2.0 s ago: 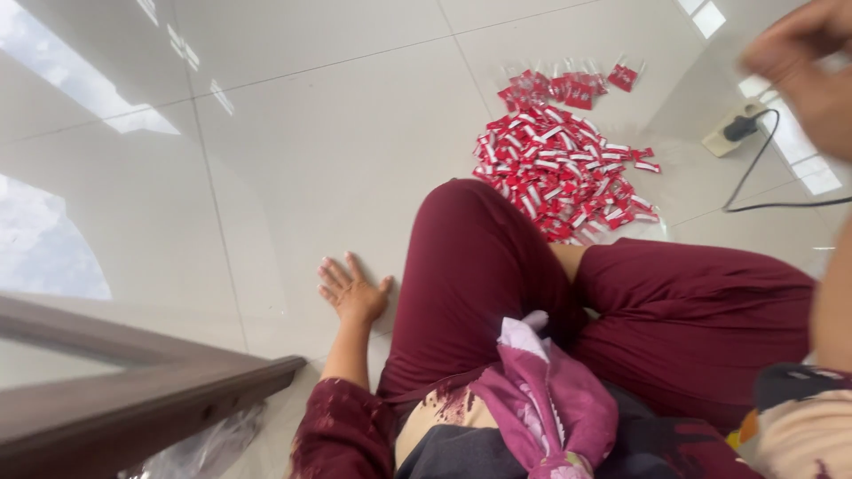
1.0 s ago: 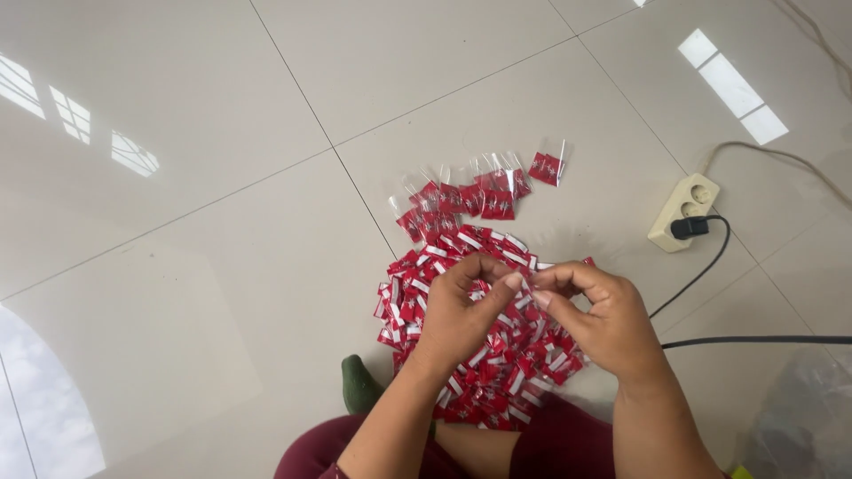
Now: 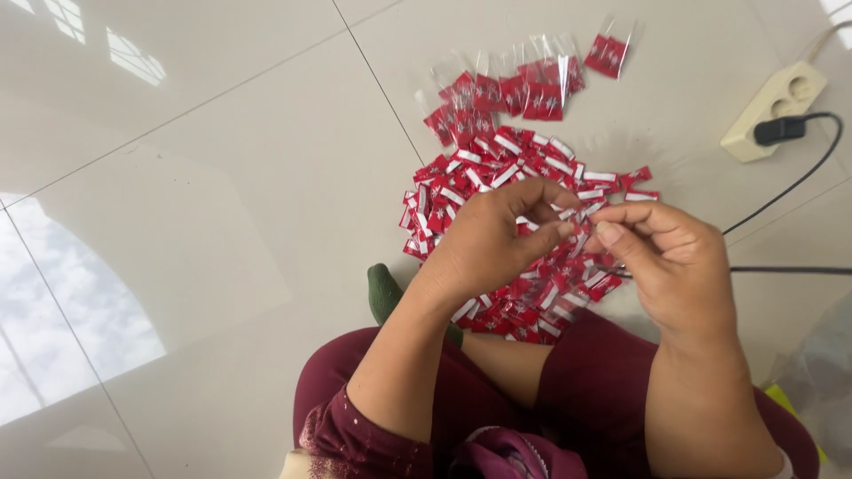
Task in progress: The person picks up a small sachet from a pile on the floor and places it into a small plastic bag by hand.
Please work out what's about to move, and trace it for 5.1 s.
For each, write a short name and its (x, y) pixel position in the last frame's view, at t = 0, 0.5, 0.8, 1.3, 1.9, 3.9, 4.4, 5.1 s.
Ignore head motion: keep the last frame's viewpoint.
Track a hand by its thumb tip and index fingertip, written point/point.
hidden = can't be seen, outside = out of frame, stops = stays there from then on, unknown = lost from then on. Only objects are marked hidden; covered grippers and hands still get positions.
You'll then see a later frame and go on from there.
small clear plastic bag: (575, 259) (565, 260) (549, 265) (597, 210) (593, 239) hidden hidden hidden
left hand: (571, 229)/(578, 208) (577, 227)/(579, 217) (579, 216)/(572, 187) (577, 223)/(601, 183) (595, 243)/(608, 178) outside outside outside
right hand: (600, 227)/(596, 217) (587, 237)/(578, 242) (580, 243)/(577, 250) (608, 219)/(592, 223) (600, 230)/(590, 221) unknown

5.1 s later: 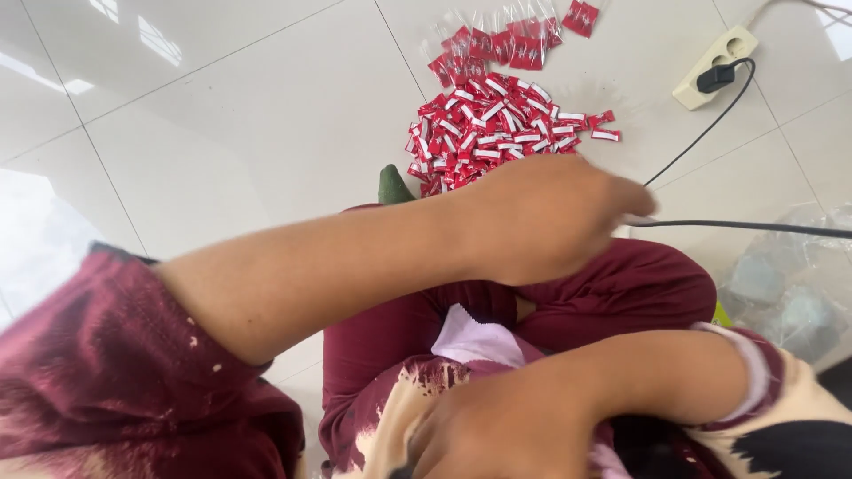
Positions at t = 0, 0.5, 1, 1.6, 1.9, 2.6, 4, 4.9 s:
small clear plastic bag: hidden (544, 253) (550, 263) (542, 270) (540, 269) (568, 224) (571, 230) (561, 229)
left hand: (606, 218)/(633, 215) (538, 260)/(542, 189) (549, 258)/(548, 252) (535, 265)/(536, 258) (529, 253)/(539, 248) (552, 251)/(573, 229) (557, 271)/(574, 227) (542, 258)/(560, 217)
right hand: outside (549, 255)/(552, 227) (556, 257)/(553, 257) (555, 269)/(547, 274) (553, 270)/(545, 278) (562, 243)/(563, 245) (555, 247)/(556, 247) (555, 254)/(553, 246)

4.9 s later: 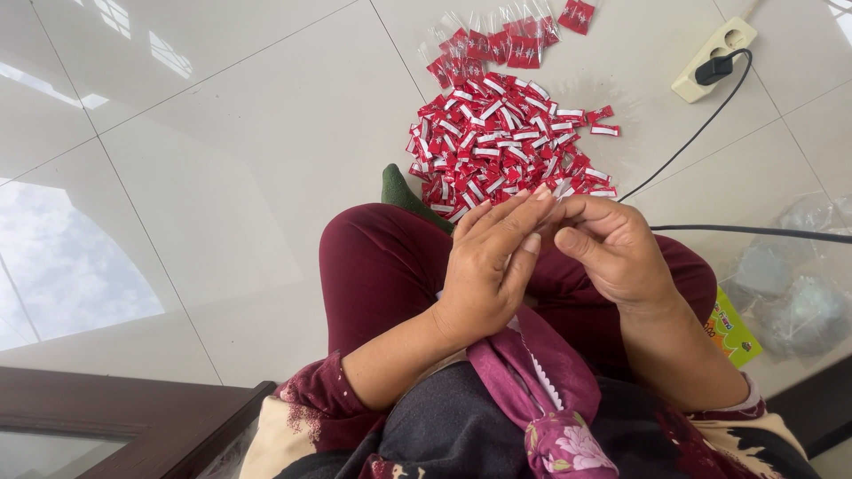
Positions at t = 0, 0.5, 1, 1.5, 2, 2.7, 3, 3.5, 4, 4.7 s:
small clear plastic bag: (552, 209) (571, 182) (568, 186) (575, 195) (580, 247) (535, 209) (544, 133) (544, 61) (549, 75) (552, 87)
left hand: (533, 238)/(550, 195) (554, 236)/(568, 184) (529, 188)/(487, 104) (520, 189)/(519, 181) (560, 295)/(558, 287) (531, 230)/(529, 224) (538, 151)/(541, 155) (513, 52)/(510, 48) (546, 91)/(544, 62) (540, 99)/(546, 62)
right hand: (548, 234)/(546, 227) (572, 200)/(568, 205) (643, 207)/(628, 202) (639, 200)/(622, 177) (591, 199)/(598, 179) (549, 217)/(556, 170) (565, 147)/(564, 139) (575, 66)/(570, 72) (554, 91)/(555, 82) (568, 94)/(560, 98)

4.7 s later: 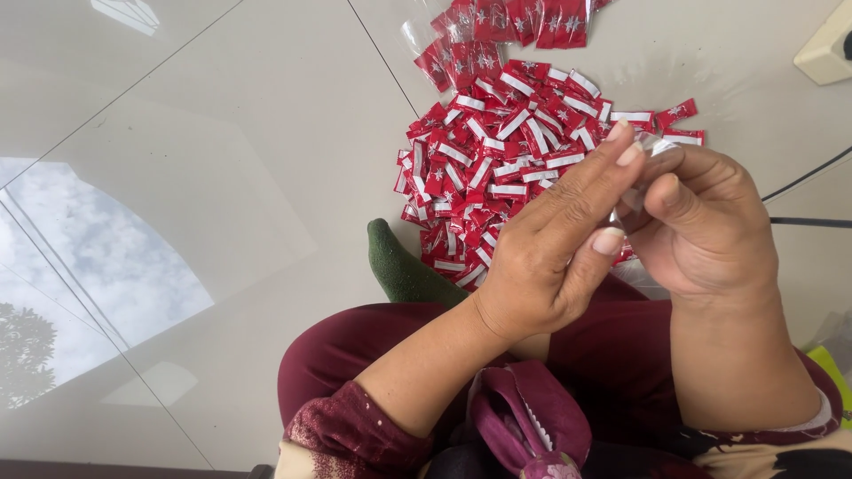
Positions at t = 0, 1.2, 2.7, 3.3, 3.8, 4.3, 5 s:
small clear plastic bag: (632, 186) (640, 203) (638, 204) (639, 197) (621, 201) (620, 187) (619, 193)
left hand: (614, 233)/(629, 156) (669, 284)/(637, 163) (663, 296)/(637, 155) (660, 292)/(633, 150) (653, 288)/(632, 154) stops
right hand: (659, 190)/(641, 184) (675, 190)/(641, 176) (662, 206)/(642, 171) (639, 198)/(633, 174) (640, 189)/(630, 170) (644, 172)/(617, 171) (639, 162)/(618, 164)

